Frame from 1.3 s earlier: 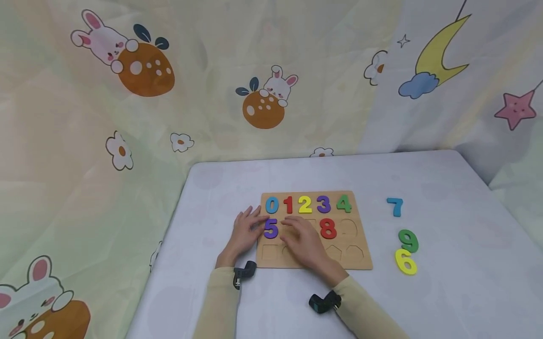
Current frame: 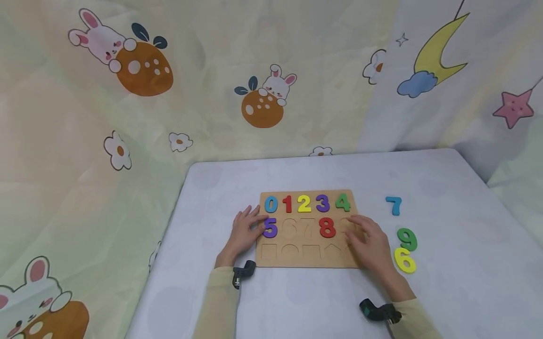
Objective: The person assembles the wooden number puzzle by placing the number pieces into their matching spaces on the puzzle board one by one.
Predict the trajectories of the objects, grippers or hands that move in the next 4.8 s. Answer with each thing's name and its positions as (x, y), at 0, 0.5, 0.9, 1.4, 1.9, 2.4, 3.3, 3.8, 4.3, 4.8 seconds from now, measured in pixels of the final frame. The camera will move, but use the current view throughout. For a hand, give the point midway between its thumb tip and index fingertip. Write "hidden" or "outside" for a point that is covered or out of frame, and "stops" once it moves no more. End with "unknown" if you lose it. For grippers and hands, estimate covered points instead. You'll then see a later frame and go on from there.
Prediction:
yellow wooden number 6: (406, 261) (406, 261) (404, 259) (401, 260) (393, 259) (389, 258) (367, 236) (349, 226) (341, 220) (321, 223)
right hand: (351, 226) (392, 241) (409, 252) (403, 261) (393, 261) (391, 260) (371, 237) (352, 226) (344, 220) (324, 223)

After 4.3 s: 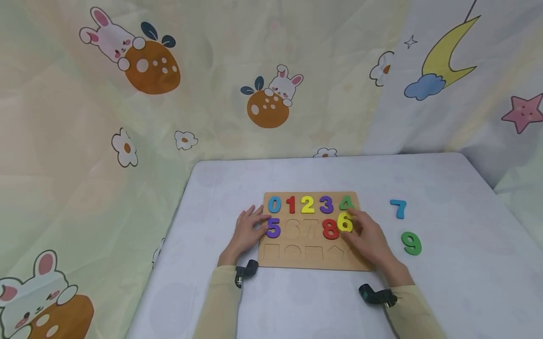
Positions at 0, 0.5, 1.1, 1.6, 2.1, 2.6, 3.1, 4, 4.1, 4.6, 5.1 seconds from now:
yellow wooden number 6: (344, 222) (325, 224) (307, 227) (299, 229) (294, 228) stops
right hand: (348, 222) (327, 224) (309, 227) (300, 230) (294, 229) (293, 229) (293, 229) (309, 221) (315, 219) (347, 215) (373, 214)

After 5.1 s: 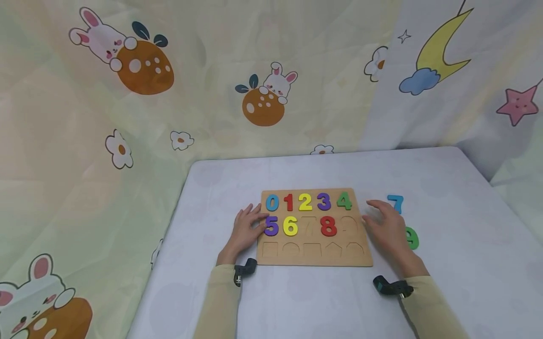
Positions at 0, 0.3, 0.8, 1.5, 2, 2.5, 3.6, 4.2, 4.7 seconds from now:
blue wooden number 7: (397, 202) (397, 202) (397, 203) (396, 204) (395, 204) (384, 200) (346, 207) (340, 210) (335, 213)
right hand: (370, 210) (383, 208) (398, 206) (400, 204) (399, 205) (388, 202) (349, 209) (341, 212) (335, 215)

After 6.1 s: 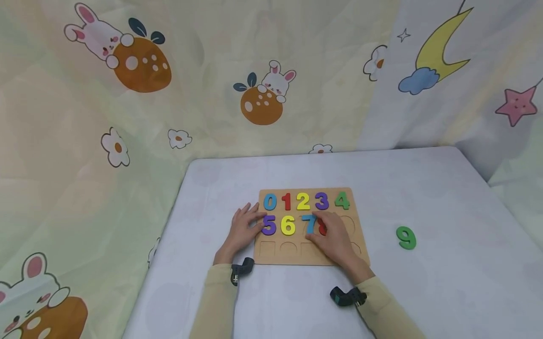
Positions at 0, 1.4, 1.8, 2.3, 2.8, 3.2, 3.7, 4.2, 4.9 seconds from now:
right hand: (312, 224) (312, 225) (315, 222) (339, 215) (386, 215) (405, 223) (423, 228) (405, 230) (401, 230)

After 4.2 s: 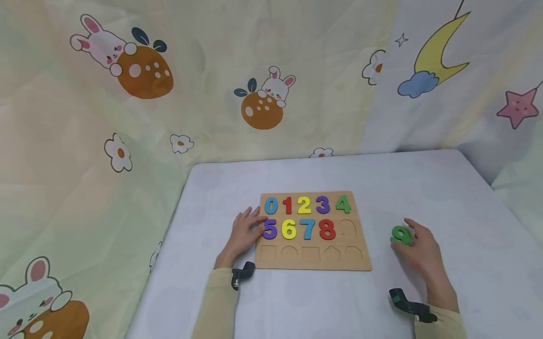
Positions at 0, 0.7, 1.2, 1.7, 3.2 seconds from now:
green wooden number 9: (402, 236) (399, 234) (367, 229) (353, 228) (346, 227)
right hand: (406, 233) (403, 233) (372, 228) (357, 229) (353, 226)

